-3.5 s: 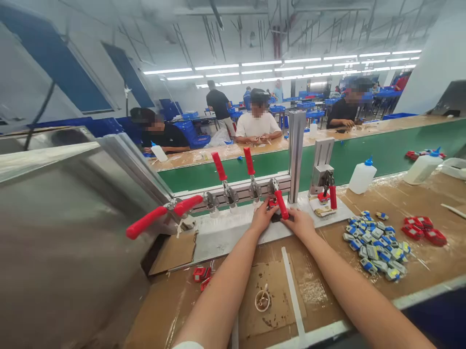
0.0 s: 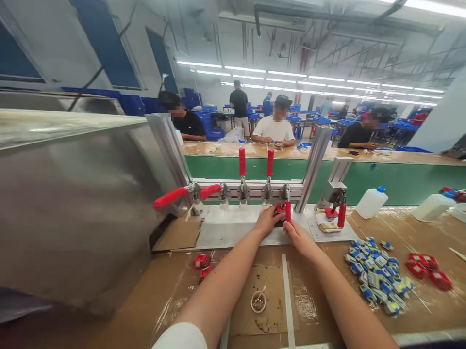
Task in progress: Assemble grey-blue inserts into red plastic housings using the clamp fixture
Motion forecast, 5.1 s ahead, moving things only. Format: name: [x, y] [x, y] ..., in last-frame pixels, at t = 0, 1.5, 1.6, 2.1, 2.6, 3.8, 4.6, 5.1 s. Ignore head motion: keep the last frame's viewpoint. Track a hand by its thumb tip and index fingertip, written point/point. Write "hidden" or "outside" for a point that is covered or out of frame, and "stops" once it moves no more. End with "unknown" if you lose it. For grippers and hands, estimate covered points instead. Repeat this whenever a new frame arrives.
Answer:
red plastic housing: [206, 273] [268, 251] [268, 255] [269, 256] [269, 256] [269, 254] [270, 247] [269, 246]
thin applicator stick: [261, 295] [265, 297] [275, 275] [278, 249] [279, 248] [276, 251] [262, 296] [263, 296]
left hand: [282, 214]/[282, 204] [277, 262]/[275, 252] [277, 264]/[275, 254] [278, 266]/[274, 257] [278, 265]/[273, 258] [278, 263]/[276, 251] [276, 254]/[274, 243] [276, 253]/[273, 244]
right hand: [283, 220]/[280, 228] [266, 283]/[285, 286] [275, 260]/[290, 271] [280, 240]/[290, 254] [282, 241]/[292, 253] [280, 243]/[291, 254] [263, 288]/[280, 293] [347, 258]/[355, 264]

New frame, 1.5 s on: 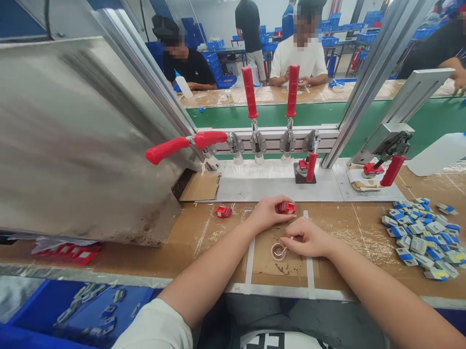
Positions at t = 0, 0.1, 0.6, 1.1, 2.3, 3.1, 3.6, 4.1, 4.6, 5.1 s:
thin applicator stick: [282, 248] [293, 231] [297, 206] [298, 206] [295, 209] [279, 247] stops
grey-blue insert: hidden hidden hidden hidden hidden hidden hidden [349, 222] [327, 232] [312, 207]
left hand: [295, 218]/[294, 209] [295, 221]/[293, 211] [297, 222]/[292, 213] [297, 221]/[291, 214] [296, 219]/[295, 207] [295, 212]/[293, 200] [295, 211]/[292, 201] [294, 218]/[291, 201] [292, 214]/[292, 196] [293, 223]/[294, 196]
right hand: [283, 239]/[304, 242] [294, 219]/[310, 229] [301, 198]/[312, 212] [303, 199]/[314, 212] [300, 201]/[312, 212] [280, 242]/[298, 247] [382, 222]/[391, 228] [349, 227]/[350, 225] [331, 235]/[324, 227] [316, 212]/[311, 203]

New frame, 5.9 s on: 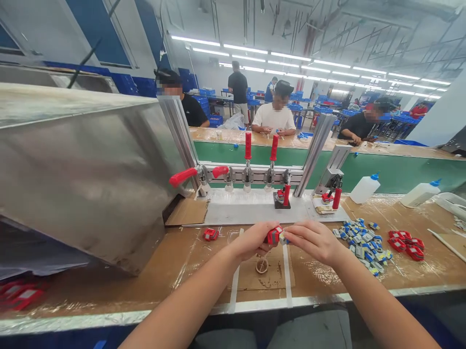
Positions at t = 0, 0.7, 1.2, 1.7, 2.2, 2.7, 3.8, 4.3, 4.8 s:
red plastic housing: [274, 236] [318, 227] [338, 235] [339, 230] [332, 218] [323, 193] [324, 194] [327, 197] [327, 197]
red housing with insert: [327, 198] [327, 198] [327, 198] [327, 198] [327, 198] [327, 198] [327, 198] [362, 202] [328, 204]
grey-blue insert: [283, 238] [324, 221] [344, 230] [345, 227] [335, 214] hidden hidden hidden hidden
red toggle clamp handle: [336, 199] [336, 199] [336, 199] [336, 199] [336, 199] [357, 180] [342, 197] [337, 199] [337, 199]
left hand: [282, 220]/[275, 236] [325, 213]/[322, 226] [344, 226]/[343, 231] [345, 237]/[341, 225] [337, 224]/[339, 214] [324, 199]/[324, 194] [330, 200]/[325, 193] [297, 213]/[299, 210] [213, 243]/[212, 234]
right hand: [297, 241]/[282, 235] [317, 232]/[328, 210] [332, 236]/[345, 219] [338, 231]/[338, 219] [342, 211]/[336, 211] [361, 180]/[355, 179] [336, 203]/[333, 207] [358, 199]/[358, 203] unknown

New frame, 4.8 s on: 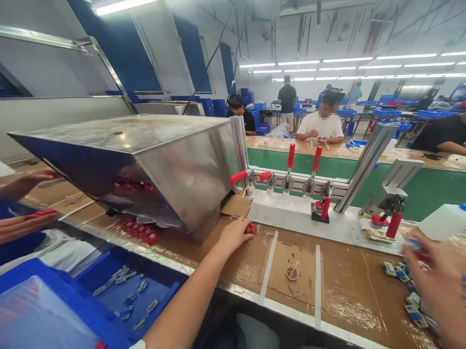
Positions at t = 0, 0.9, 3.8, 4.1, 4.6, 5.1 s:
red plastic housing: [250, 229] [286, 234] [287, 237] [288, 237] [288, 238] [289, 241]
red housing with insert: [374, 224] [295, 212] stops
thin applicator stick: [294, 269] [293, 265] [297, 247] [296, 265] [297, 248] [294, 236]
left hand: [252, 235]/[252, 227] [295, 243]/[289, 231] [297, 248]/[291, 237] [294, 246]/[289, 234] [295, 248]/[290, 236] [297, 251]/[291, 239]

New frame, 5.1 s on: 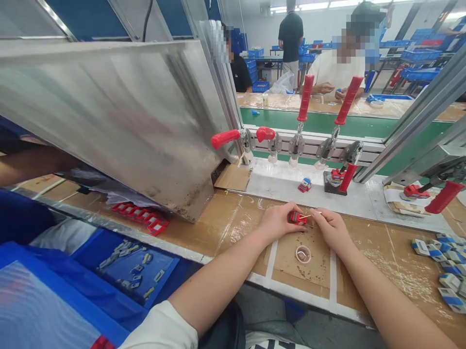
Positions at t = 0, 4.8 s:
red plastic housing: [297, 218] [310, 203]
thin applicator stick: [306, 216] [305, 249]
left hand: [307, 230]/[299, 215] [322, 217]/[315, 200]
right hand: [311, 210]/[318, 226] [341, 202]/[333, 191]

